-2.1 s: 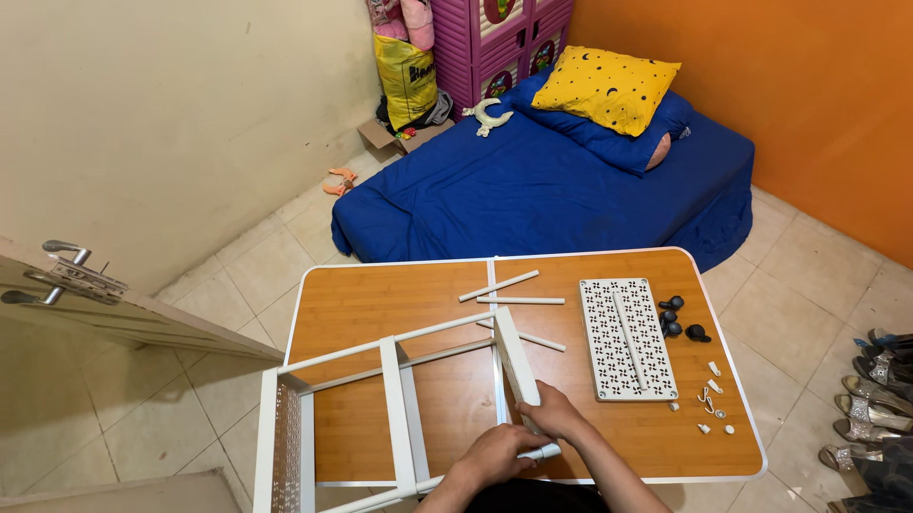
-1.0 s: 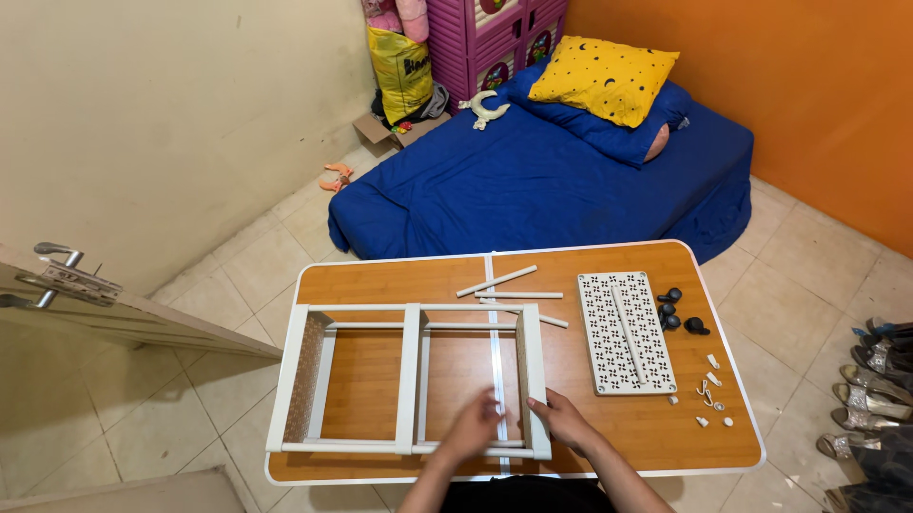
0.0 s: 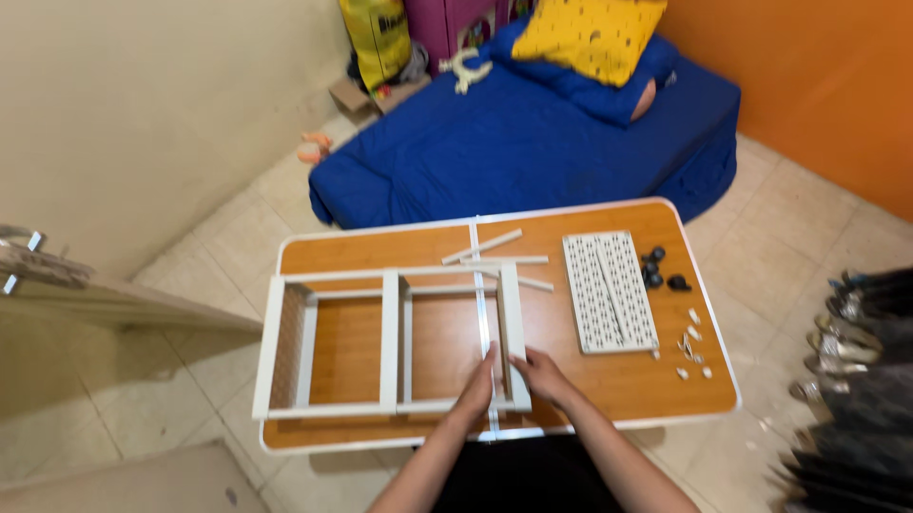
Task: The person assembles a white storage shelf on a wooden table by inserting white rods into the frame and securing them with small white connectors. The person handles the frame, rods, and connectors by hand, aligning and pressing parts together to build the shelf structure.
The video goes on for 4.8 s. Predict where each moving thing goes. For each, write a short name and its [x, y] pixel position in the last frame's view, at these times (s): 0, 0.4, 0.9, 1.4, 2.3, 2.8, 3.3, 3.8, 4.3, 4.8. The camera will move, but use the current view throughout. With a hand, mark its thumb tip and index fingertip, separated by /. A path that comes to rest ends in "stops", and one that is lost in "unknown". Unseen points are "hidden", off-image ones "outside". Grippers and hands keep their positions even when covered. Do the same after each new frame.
left hand: [491, 349]/[490, 349] [473, 350]/[467, 347] [497, 353]/[504, 351] [521, 362]/[507, 358] [482, 343]/[457, 343] [510, 353]/[487, 351] [515, 365]/[493, 362] [527, 372]/[514, 365] [490, 346]/[460, 342] [475, 342]/[450, 342]
right hand: [510, 357]/[506, 358] [513, 371]/[518, 369] [525, 369]/[513, 365] [521, 367]/[513, 377] [522, 372]/[514, 377] [521, 374]/[512, 378] [522, 379]/[514, 385] [520, 373]/[512, 381] stops

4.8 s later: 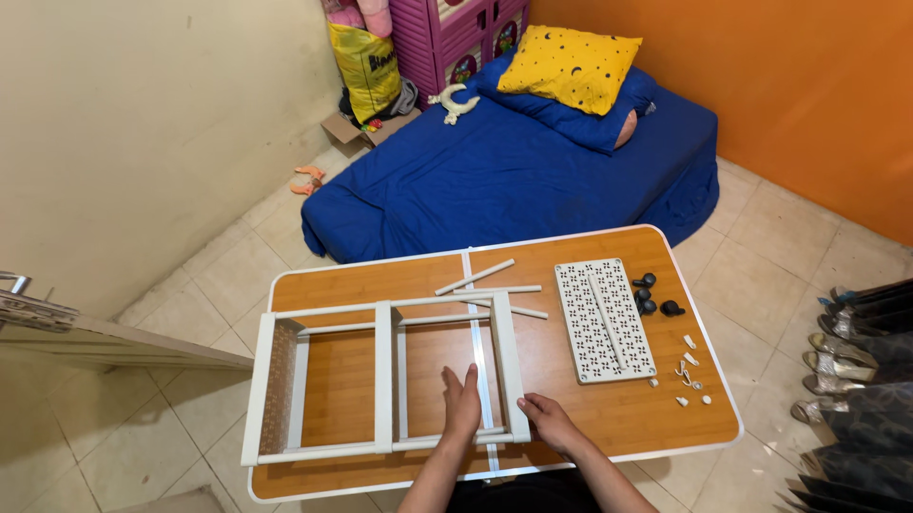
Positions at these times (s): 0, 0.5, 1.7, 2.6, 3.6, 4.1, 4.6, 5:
left hand: [475, 368]/[448, 367] [497, 373]/[475, 367] [523, 422]/[513, 391] [515, 442]/[504, 440] stops
right hand: [520, 399]/[513, 401] [519, 397]/[509, 398] [519, 398]/[510, 404] [506, 410]/[506, 413] [506, 410]/[510, 426] stops

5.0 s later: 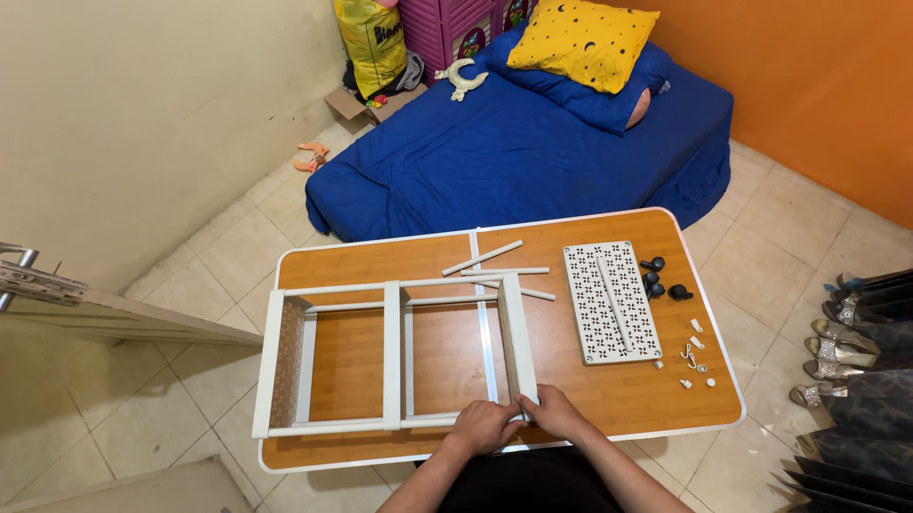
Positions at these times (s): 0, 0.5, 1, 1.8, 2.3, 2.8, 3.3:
white plastic shelf frame: [394, 358] [393, 358] [395, 359] [389, 370] [385, 371] stops
left hand: [522, 425]/[512, 418] [518, 417]/[518, 412] [455, 313]/[450, 304] [491, 306]/[475, 303] [494, 304]/[513, 309] [498, 297]/[497, 301] [502, 303]/[487, 309]
right hand: [515, 396]/[521, 407] [517, 394]/[520, 396] [517, 413]/[522, 416] [510, 329]/[530, 294] [501, 321]/[496, 291] [504, 327]/[508, 281] [507, 332]/[507, 289]

